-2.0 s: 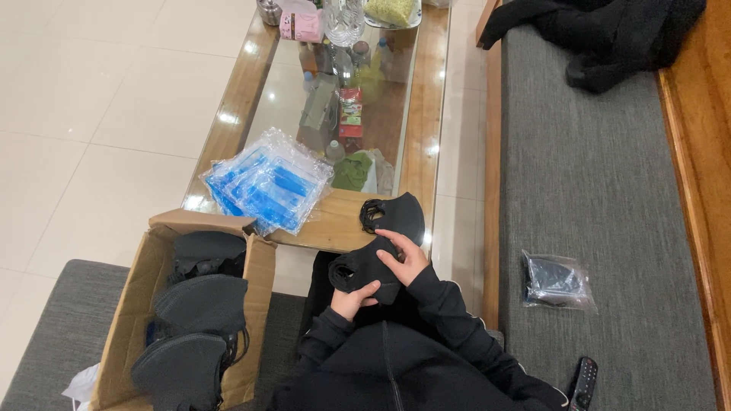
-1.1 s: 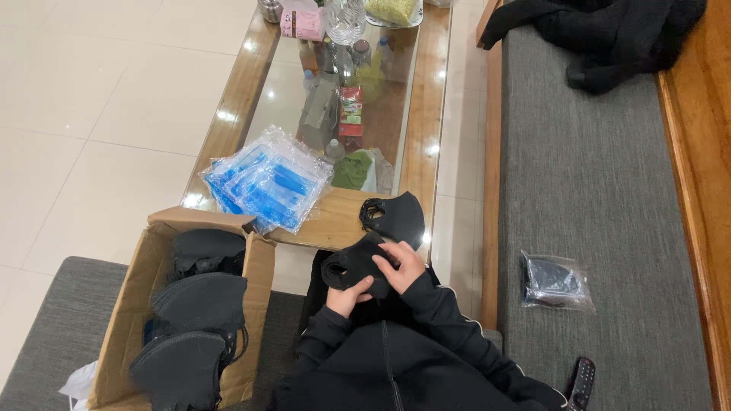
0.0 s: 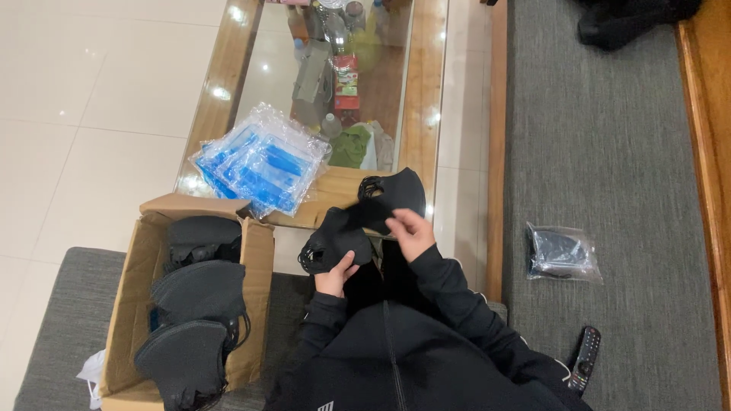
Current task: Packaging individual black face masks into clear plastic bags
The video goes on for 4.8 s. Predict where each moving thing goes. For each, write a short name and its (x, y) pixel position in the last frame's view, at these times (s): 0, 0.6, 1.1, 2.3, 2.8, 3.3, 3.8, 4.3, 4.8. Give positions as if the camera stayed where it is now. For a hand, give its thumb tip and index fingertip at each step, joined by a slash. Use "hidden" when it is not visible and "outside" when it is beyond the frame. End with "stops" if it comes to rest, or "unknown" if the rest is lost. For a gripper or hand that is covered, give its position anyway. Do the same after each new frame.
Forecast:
stack of black face masks: (337, 245) (340, 243) (343, 245) (354, 244) (354, 245) (361, 253) (361, 258) (350, 250) (340, 242)
black face mask: (368, 216) (397, 196) stops
black face mask: hidden (344, 241) (346, 242) (357, 242) (357, 243) (363, 251) (364, 255) (351, 245) (338, 242)
left hand: (354, 248)/(339, 242) (359, 253)/(338, 244) (361, 252)/(339, 243) (371, 253)/(353, 244) (372, 256)/(359, 246) (379, 263)/(364, 248) (381, 266)/(367, 251) (369, 258)/(356, 246) (358, 249)/(343, 240)
right hand: (387, 221)/(389, 213) (414, 209)/(422, 196) (413, 211)/(418, 194) (385, 216)/(391, 196) (370, 235)/(374, 205) (375, 225)/(374, 207) (375, 227)/(375, 222) (369, 240)/(369, 232) (368, 247)/(364, 239)

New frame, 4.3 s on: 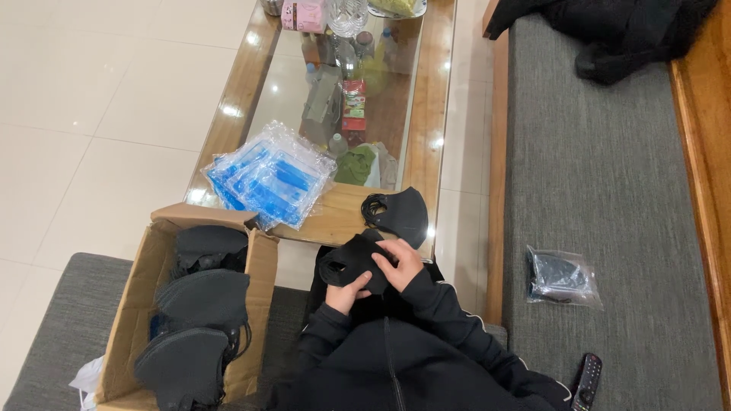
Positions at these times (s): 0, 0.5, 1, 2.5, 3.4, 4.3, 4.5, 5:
stack of black face masks: (354, 265) (345, 256) (338, 258) (347, 258) (353, 259) (365, 262) (367, 266) (369, 273)
black face mask: (356, 259) (344, 255) (360, 245) (400, 212) stops
black face mask: hidden hidden hidden (350, 256) (357, 256) (368, 260) (370, 264) (372, 270)
left hand: (373, 273)/(360, 261) (363, 264)/(348, 255) (353, 264)/(340, 262) (363, 268)/(344, 260) (370, 268)/(353, 257) (379, 271)/(369, 266) (381, 272)/(372, 265) (384, 279)/(375, 269)
right hand: (374, 255)/(375, 247) (373, 262)/(369, 253) (387, 240)/(383, 234) (413, 231)/(420, 216) (399, 234)/(399, 224) (378, 253)/(381, 224) (381, 249)/(385, 222) (384, 245)/(383, 237)

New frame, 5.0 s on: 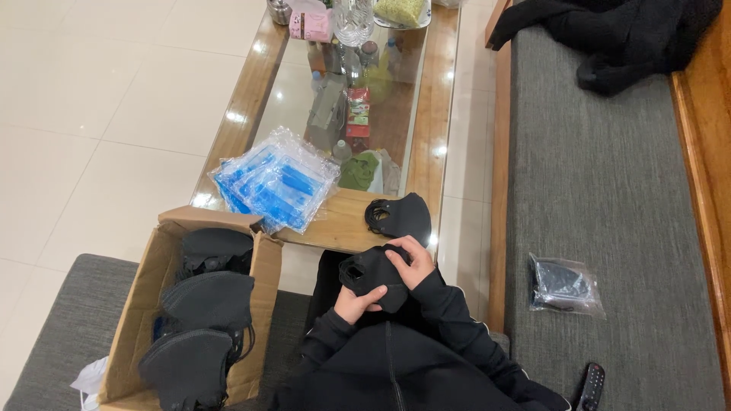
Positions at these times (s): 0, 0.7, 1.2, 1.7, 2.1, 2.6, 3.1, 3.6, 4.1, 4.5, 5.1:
stack of black face masks: (372, 279) (354, 265) (349, 257) (343, 260) (347, 261) (348, 262) (350, 264) (357, 265) (366, 267) (372, 279) (368, 279)
black face mask: (376, 275) (355, 262) (359, 264) (399, 211) (406, 216) stops
black face mask: hidden hidden hidden (347, 257) (351, 259) (352, 260) (354, 262) (361, 262) (369, 265) (376, 275) (371, 274)
left hand: (387, 285)/(379, 275) (373, 272)/(359, 263) (362, 270)/(347, 263) (354, 267)/(339, 262) (358, 268)/(342, 261) (362, 271)/(345, 263) (364, 271)/(347, 263) (372, 274)/(357, 265) (380, 279)/(368, 270) (386, 287)/(376, 275) (382, 283)/(374, 274)
right hand: (387, 250)/(387, 243) (380, 262)/(379, 253) (384, 253)/(381, 246) (413, 231)/(418, 224) (419, 234)/(428, 223) (419, 235)/(427, 218) (416, 234)/(426, 218) (410, 236)/(417, 221) (385, 257)/(386, 231) (385, 252)/(381, 238) (382, 252)/(382, 242)

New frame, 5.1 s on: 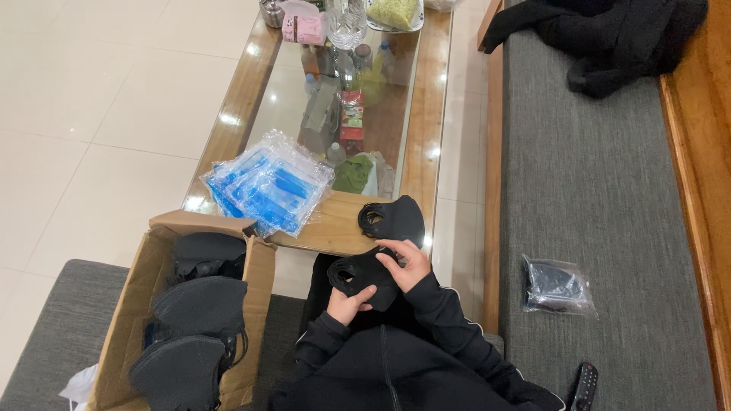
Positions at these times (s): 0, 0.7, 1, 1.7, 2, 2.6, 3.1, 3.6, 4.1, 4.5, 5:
stack of black face masks: (363, 281) (347, 262) (338, 262) (341, 265) (342, 265) (348, 266) (349, 266) (357, 267) (363, 271) (368, 278) (369, 285)
black face mask: (367, 276) (352, 270) (383, 218) (399, 221) stops
black face mask: hidden hidden (341, 260) (345, 263) (345, 263) (351, 264) (352, 264) (360, 265) (366, 268) (371, 276) (371, 280)
left hand: (378, 285)/(369, 276) (363, 271)/(350, 265) (349, 270)/(338, 268) (354, 271)/(336, 268) (355, 274)/(338, 268) (361, 275)/(341, 264) (361, 274)/(342, 265) (368, 275)/(351, 265) (377, 285)/(365, 271) (384, 291)/(374, 279) (383, 294)/(376, 281)
right hand: (377, 254)/(377, 244) (374, 261)/(371, 256) (400, 236)/(403, 229) (414, 236)/(423, 221) (413, 238)/(420, 220) (411, 238)/(419, 221) (411, 237)/(418, 219) (382, 253)/(389, 230) (377, 261)/(378, 233) (382, 253)/(379, 237) (381, 251)/(383, 250)

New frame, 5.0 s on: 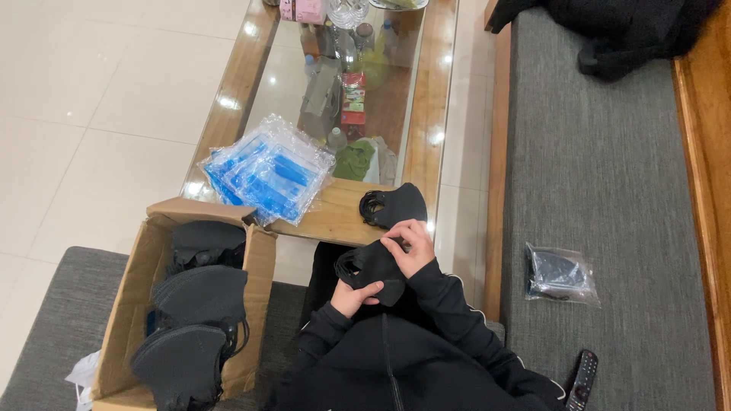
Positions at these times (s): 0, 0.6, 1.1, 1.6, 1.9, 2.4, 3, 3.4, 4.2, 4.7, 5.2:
stack of black face masks: (370, 273) (362, 265) (348, 251) (337, 252) (340, 252) (342, 253) (347, 254) (354, 256) (365, 263) (364, 269) (346, 253)
black face mask: (372, 268) (363, 260) (349, 254) (387, 204) (399, 207) stops
black face mask: hidden hidden hidden (340, 249) (343, 249) (346, 251) (351, 252) (358, 254) (368, 261) (367, 265) (346, 252)
left hand: (385, 282)/(377, 269) (377, 275)/(366, 261) (363, 262)/(348, 251) (348, 259)/(334, 253) (350, 259)/(336, 253) (355, 262)/(342, 255) (360, 262)/(346, 255) (368, 266)/(357, 258) (377, 274)/(372, 269) (377, 274)/(373, 268) (361, 262)/(350, 254)
right hand: (382, 240)/(385, 238) (377, 248)/(379, 231) (373, 257)/(370, 248) (400, 225)/(403, 222) (413, 225)/(417, 220) (414, 227)/(425, 209) (398, 232)/(403, 209) (398, 231)/(404, 207) (380, 244)/(379, 222) (377, 244)/(380, 241) (374, 256)/(372, 247)

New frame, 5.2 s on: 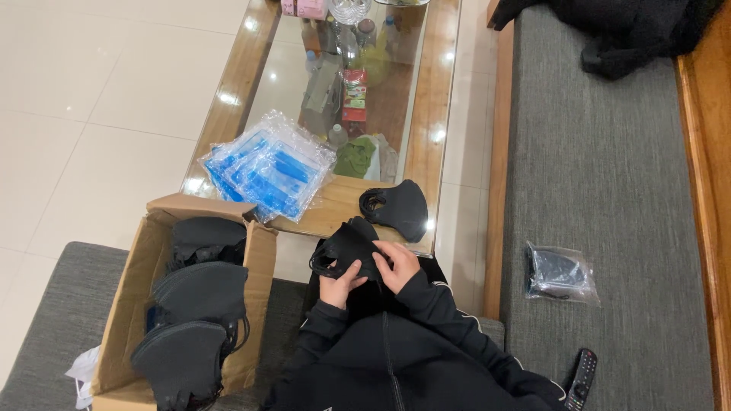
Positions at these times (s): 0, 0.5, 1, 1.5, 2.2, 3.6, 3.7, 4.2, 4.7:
stack of black face masks: (347, 250) (350, 249) (340, 251) (341, 249) (346, 252) (363, 254) (363, 254) (371, 267) (362, 263)
black face mask: (347, 249) (346, 256) (368, 234) (398, 203) stops
left hand: (362, 259)/(352, 251) (367, 266)/(354, 252) (353, 261)/(339, 252) (354, 261)/(339, 254) (361, 263)/(341, 251) (376, 266)/(363, 253) (377, 269)/(366, 256) (383, 277)/(375, 264) (375, 272)/(365, 256)
right hand: (376, 253)/(373, 243) (372, 257)/(368, 250) (387, 235)/(387, 228) (411, 221)/(417, 208) (413, 222)/(419, 204) (374, 249)/(378, 220) (375, 249)/(378, 221) (385, 238)/(386, 229) (379, 245)/(382, 241)

